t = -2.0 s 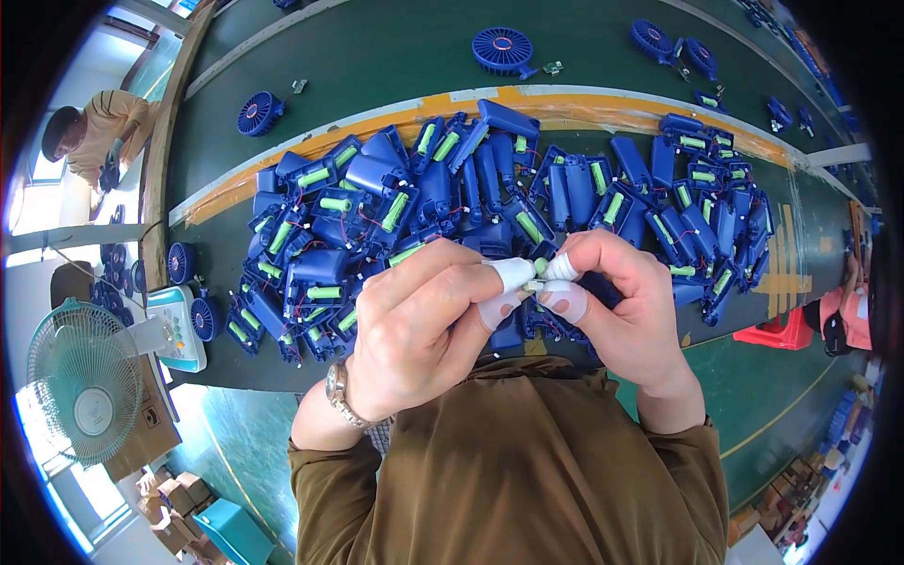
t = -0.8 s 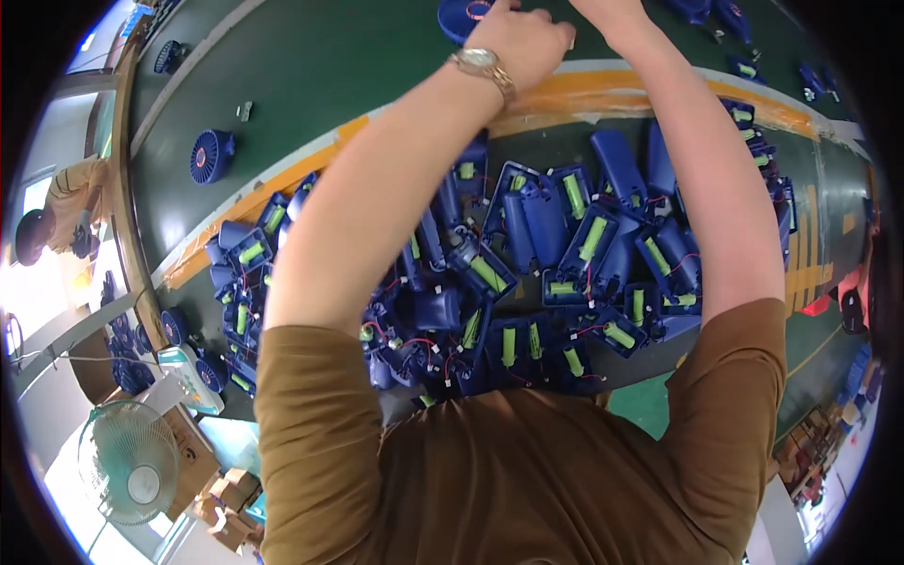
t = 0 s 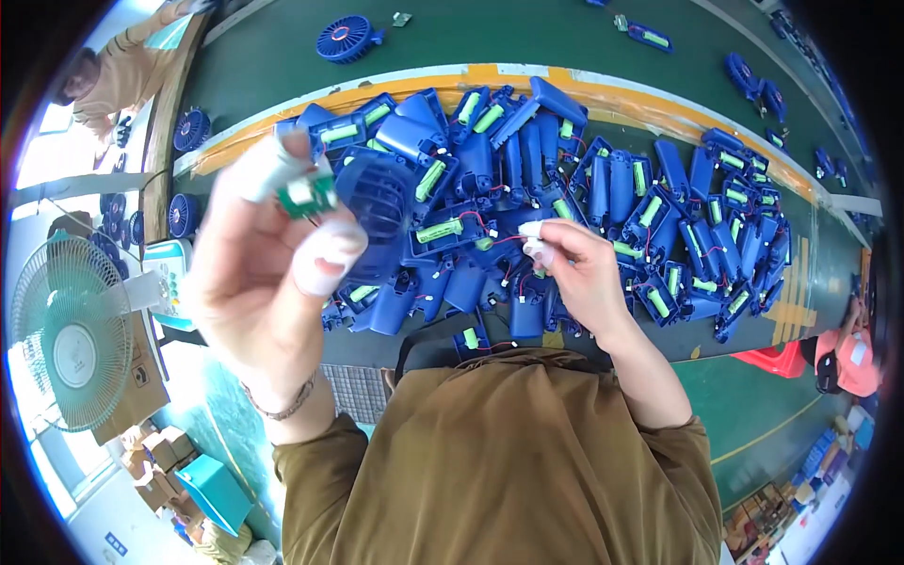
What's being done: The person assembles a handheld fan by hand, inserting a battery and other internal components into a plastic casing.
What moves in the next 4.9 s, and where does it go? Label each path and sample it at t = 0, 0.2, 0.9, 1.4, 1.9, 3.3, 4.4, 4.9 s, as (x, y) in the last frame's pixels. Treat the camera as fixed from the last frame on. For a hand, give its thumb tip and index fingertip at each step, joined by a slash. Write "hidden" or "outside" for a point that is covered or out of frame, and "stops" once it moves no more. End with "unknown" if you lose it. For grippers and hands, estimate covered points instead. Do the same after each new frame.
blue fan head with circuit board: (373, 212) (347, 321) (515, 321) (526, 318) outside (735, 45) stops
blue fan head with circuit board: (205, 276) (205, 276) (205, 276) (205, 276) (205, 276) (456, 295) (492, 317) (518, 322)
blue casing with green battery: (445, 230) (450, 256) (587, 305) (566, 311) outside (718, 59) stops
blue casing with green battery: hidden hidden hidden hidden hidden (530, 272) (598, 241) (584, 257)
left hand: (332, 233)/(288, 152) (336, 269)/(324, 208) (553, 300)/(562, 269) (538, 299)/(546, 282) (199, 198)/(194, 188) (438, 336)/(442, 303) (564, 334)/(565, 295) (588, 330)/(589, 305)
right hand: (543, 259)/(533, 239) (560, 253)/(545, 243) (590, 306)/(591, 292) (566, 303)/(584, 289) outside (558, 334)/(528, 301) (611, 354)/(628, 337) (621, 335)/(638, 327)

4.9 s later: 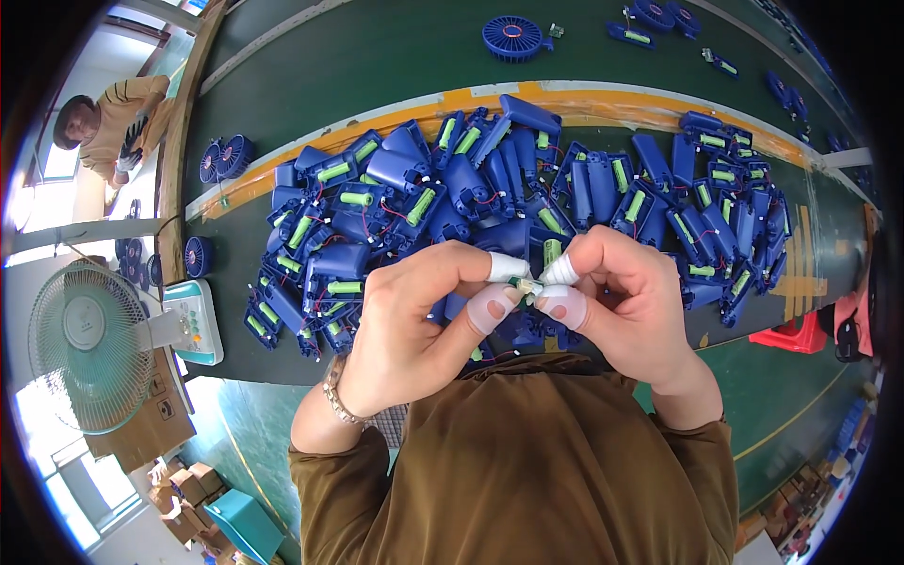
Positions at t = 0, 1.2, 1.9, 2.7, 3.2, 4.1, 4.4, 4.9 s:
blue fan head with circuit board: (487, 322) (479, 297) (469, 307) (572, 8) stops
blue fan head with circuit board: (511, 37) (511, 37) (511, 37) (643, 32) (634, 61) (579, 315) (600, 363) (626, 330)
blue casing with green battery: (552, 257) (504, 207) (467, 223) (549, 19) stops
blue casing with green battery: hidden hidden hidden hidden hidden (605, 273) (611, 312) (631, 248)
left hand: (507, 308)/(504, 285) (479, 294)/(464, 278) (459, 306)/(443, 292) (634, 29)/(630, 20) (650, 48)/(656, 45) (563, 280)/(582, 238) (570, 316)/(586, 272) (571, 299)/(590, 278)
right hand: (541, 309)/(559, 300) (514, 279)/(523, 264) (472, 294)/(491, 275) (653, 123)/(664, 108) (693, 193)/(690, 180) (627, 286)/(631, 283) (618, 321)/(617, 312) (615, 299)/(630, 293)

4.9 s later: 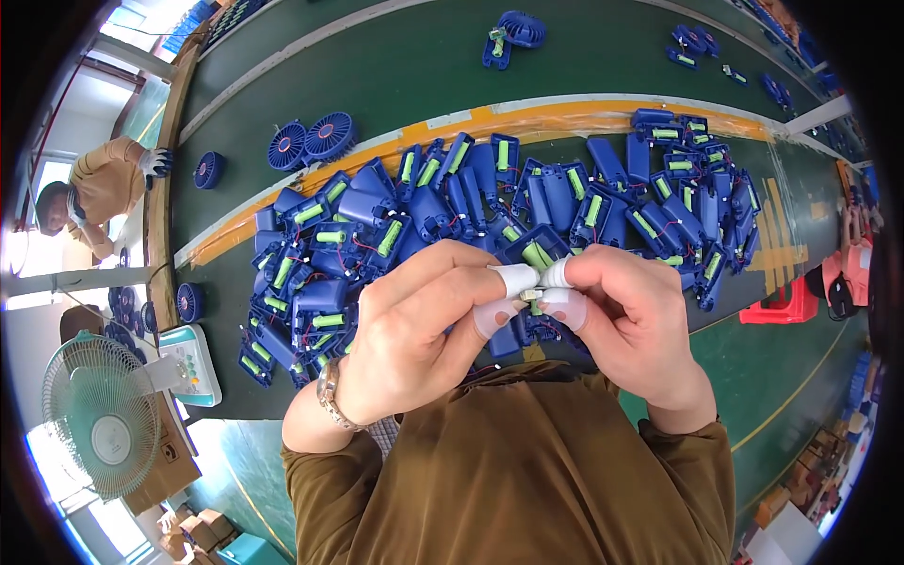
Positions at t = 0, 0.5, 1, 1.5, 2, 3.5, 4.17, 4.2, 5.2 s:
blue fan head with circuit board: (501, 332) (420, 282) (547, 35) (713, 71) stops
blue fan head with circuit board: (329, 136) (329, 136) (329, 136) (361, 179) (296, 291) (363, 297) (444, 298) (448, 298) (516, 256)
blue casing with green battery: (540, 258) (473, 232) (567, 58) (710, 95) stops
blue casing with green battery: hidden hidden (464, 258) (464, 258) (438, 246) (461, 263) (535, 236) (538, 237) (559, 203)
left hand: (505, 312)/(515, 291) (456, 242)/(458, 220) (329, 154)/(324, 147) (304, 144)/(329, 135) (281, 309)/(275, 270) (424, 301)/(418, 252) (476, 307)/(479, 286) (478, 305)/(481, 285) (503, 305)/(503, 290)
right hand: (546, 306)/(560, 299) (506, 235)/(513, 231) (564, 53)/(570, 42) (458, 232)/(458, 222) (457, 263)/(460, 248) (516, 286)/(474, 275) (531, 290)/(530, 266) (532, 291)/(532, 267) (530, 300)/(540, 277)

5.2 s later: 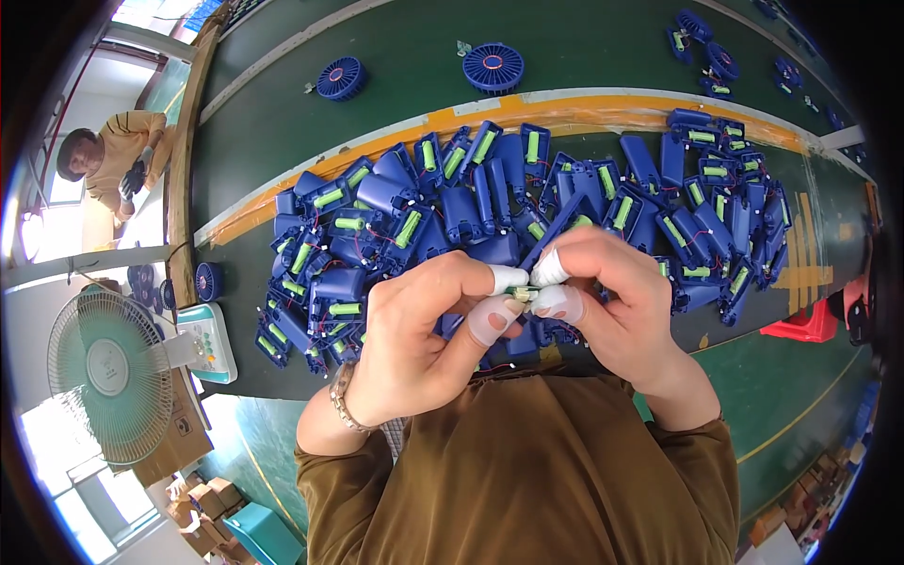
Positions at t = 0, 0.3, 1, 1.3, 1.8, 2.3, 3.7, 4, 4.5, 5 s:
blue fan head with circuit board: (473, 328) (480, 339) (556, 353) (574, 374) (818, 204) (727, 5) (770, 68) stops
blue fan head with circuit board: (493, 66) (493, 66) (493, 66) (493, 66) (493, 66) (665, 5) (219, 290) (280, 350) (360, 330) (425, 324)
blue casing with green battery: (555, 233) (541, 334) (580, 357) (600, 363) (713, 212) (696, 34) (757, 76) stops
blue casing with green battery: hidden hidden hidden hidden hidden hidden hidden hidden (476, 265) (507, 314)
left hand: (503, 316)/(504, 301) (513, 330)/(509, 306) (534, 335)/(533, 323) (547, 345)/(543, 335) (680, 163)/(682, 152) (709, 51)/(702, 37) (137, 334)/(130, 295) (234, 363)/(222, 323) (353, 314)/(355, 280) (449, 305)/(453, 277)
right hand: (531, 312)/(544, 289) (533, 333)/(547, 303) (561, 340)/(566, 314) (568, 350)/(576, 318) (707, 174)/(704, 179) (729, 39)/(736, 39) (447, 352)/(436, 337) (444, 337)/(431, 332) (488, 278)/(483, 263) (499, 319)/(498, 313)

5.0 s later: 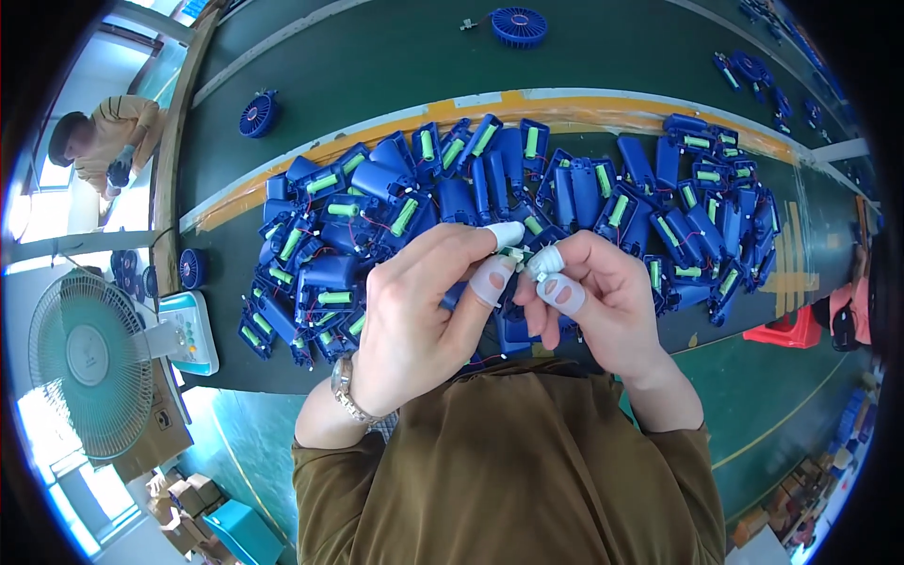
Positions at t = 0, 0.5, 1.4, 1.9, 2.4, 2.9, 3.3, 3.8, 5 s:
blue fan head with circuit board: (466, 297) (461, 316) (405, 120) (467, 40) (508, 50) stops
blue fan head with circuit board: (518, 25) (518, 25) (518, 25) (518, 25) (579, 43) (355, 272) (493, 329) (503, 322) (515, 338)
blue casing with green battery: (544, 290) (524, 264) (471, 87) (540, 39) (559, 40) stops
blue casing with green battery: hidden hidden hidden (548, 327) (552, 309) (557, 300) (574, 318) (571, 317) (615, 250)
left hand: (493, 276)/(499, 249) (478, 308)/(469, 288) (441, 83)/(439, 72) (550, 25)/(543, 19) (592, 17)/(579, 5) (395, 249)/(355, 205) (491, 361)/(486, 316) (492, 344)/(506, 337) (500, 338)/(497, 323)
right hand: (545, 291)/(541, 286) (513, 316)/(526, 301) (600, 261)/(607, 235) (623, 270)/(627, 264) (623, 225)/(608, 208) (587, 290)/(589, 275) (528, 368)/(535, 352) (537, 346)/(542, 335) (537, 334)/(549, 332)

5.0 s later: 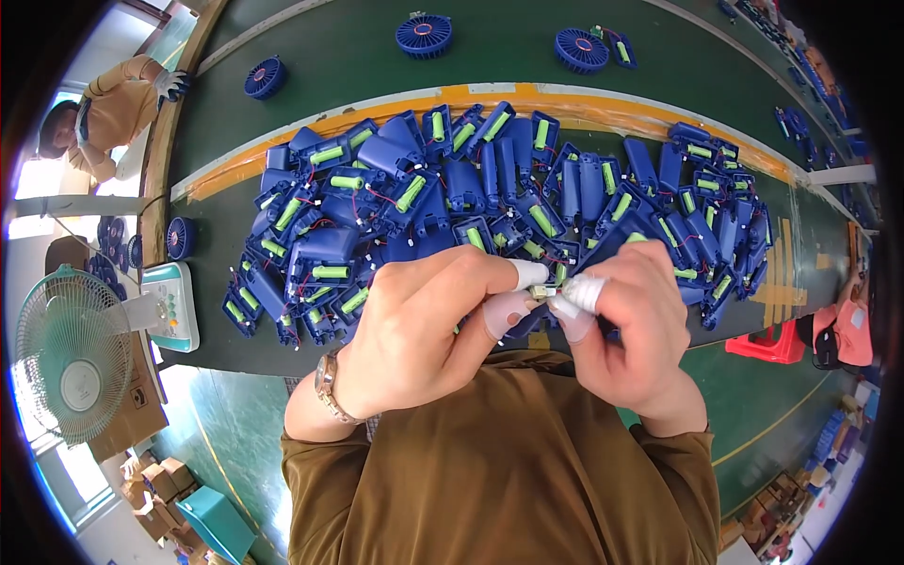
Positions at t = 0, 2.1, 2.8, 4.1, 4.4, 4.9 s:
blue fan head with circuit board: (516, 322) hidden outside outside outside hidden
blue fan head with circuit board: (424, 35) hidden (508, 314) (683, 350) (677, 360) (673, 319)
blue casing with green battery: (610, 247) (748, 86) stops
blue casing with green battery: hidden hidden hidden (717, 321) (708, 342) (682, 315)
right hand: (558, 306)/(576, 301) (578, 288)/(590, 246) (629, 258)/(630, 244) (711, 351)/(710, 330) (707, 344)/(714, 330) (688, 315)/(689, 295)

